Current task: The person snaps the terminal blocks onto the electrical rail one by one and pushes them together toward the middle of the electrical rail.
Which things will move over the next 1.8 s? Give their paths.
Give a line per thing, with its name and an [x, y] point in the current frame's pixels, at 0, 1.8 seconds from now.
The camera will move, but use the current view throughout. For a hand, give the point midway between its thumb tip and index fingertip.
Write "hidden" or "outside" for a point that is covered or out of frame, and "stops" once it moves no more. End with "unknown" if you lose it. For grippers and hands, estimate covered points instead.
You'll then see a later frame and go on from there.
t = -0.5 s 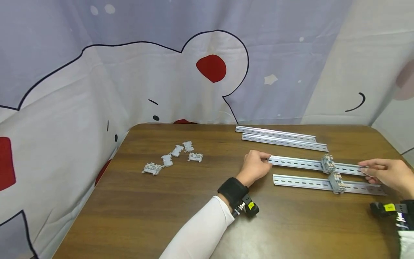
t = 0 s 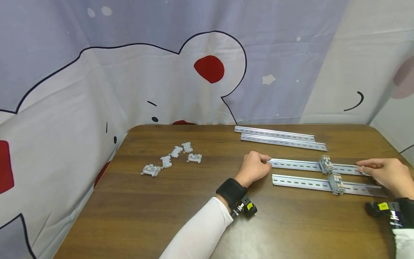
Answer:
left hand: [266, 160] [238, 131]

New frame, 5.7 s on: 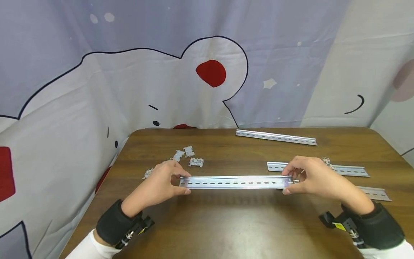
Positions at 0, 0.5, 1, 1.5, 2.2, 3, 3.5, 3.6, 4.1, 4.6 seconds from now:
slotted silver metal rail: [236, 183] [231, 200] stops
left hand: [189, 184] [184, 199] [185, 200] [185, 195] [154, 171] [158, 172] [155, 171] [154, 170] [147, 167] [144, 168]
right hand: [279, 183] [271, 200] [269, 203] [266, 196] [268, 200] [262, 209] stops

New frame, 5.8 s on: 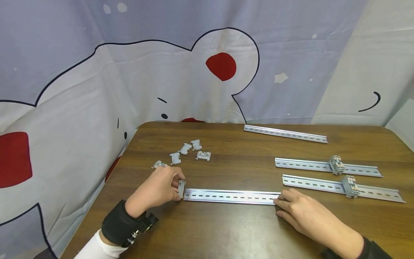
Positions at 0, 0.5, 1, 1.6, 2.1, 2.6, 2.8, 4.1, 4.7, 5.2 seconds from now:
gray terminal block: [182, 189] [186, 192] [187, 191] [186, 191] [187, 192] [198, 192] [202, 192] [245, 195] [252, 195] [253, 196]
left hand: [181, 188] [186, 192] [187, 191] [186, 190] [186, 190] [197, 190] [202, 190] [244, 193] [251, 195] [253, 195]

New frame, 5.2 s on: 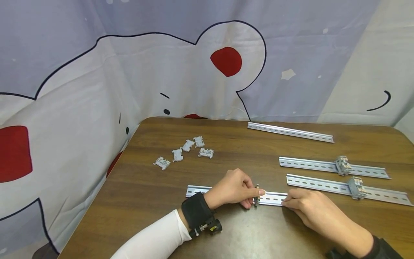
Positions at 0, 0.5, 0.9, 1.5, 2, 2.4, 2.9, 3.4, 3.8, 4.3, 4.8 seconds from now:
gray terminal block: [206, 153] [206, 153] [207, 153] [208, 153] [202, 154] [196, 156] [189, 158] [189, 162] [184, 162] [182, 163] [182, 172]
left hand: [256, 194] [243, 175] [220, 149] [210, 151] [206, 157] [199, 154] [187, 151] [185, 156] [181, 153] [182, 157] [180, 167]

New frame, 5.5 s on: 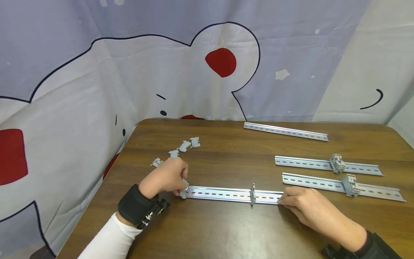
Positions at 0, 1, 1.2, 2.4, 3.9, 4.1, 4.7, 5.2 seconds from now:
gray terminal block: [184, 189] hidden hidden [184, 194] [208, 194] [216, 194] [242, 195] [249, 195]
left hand: [182, 182] [183, 184] [181, 185] [183, 190] [207, 193] [214, 193] [240, 194] [247, 194]

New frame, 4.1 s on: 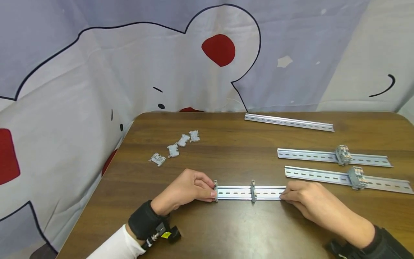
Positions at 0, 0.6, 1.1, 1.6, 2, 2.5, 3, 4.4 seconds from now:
gray terminal block: [216, 191] [243, 191] [250, 191] stops
left hand: [213, 190] [241, 191] [248, 191] [249, 191] [248, 192] [232, 176] [187, 141] [161, 156]

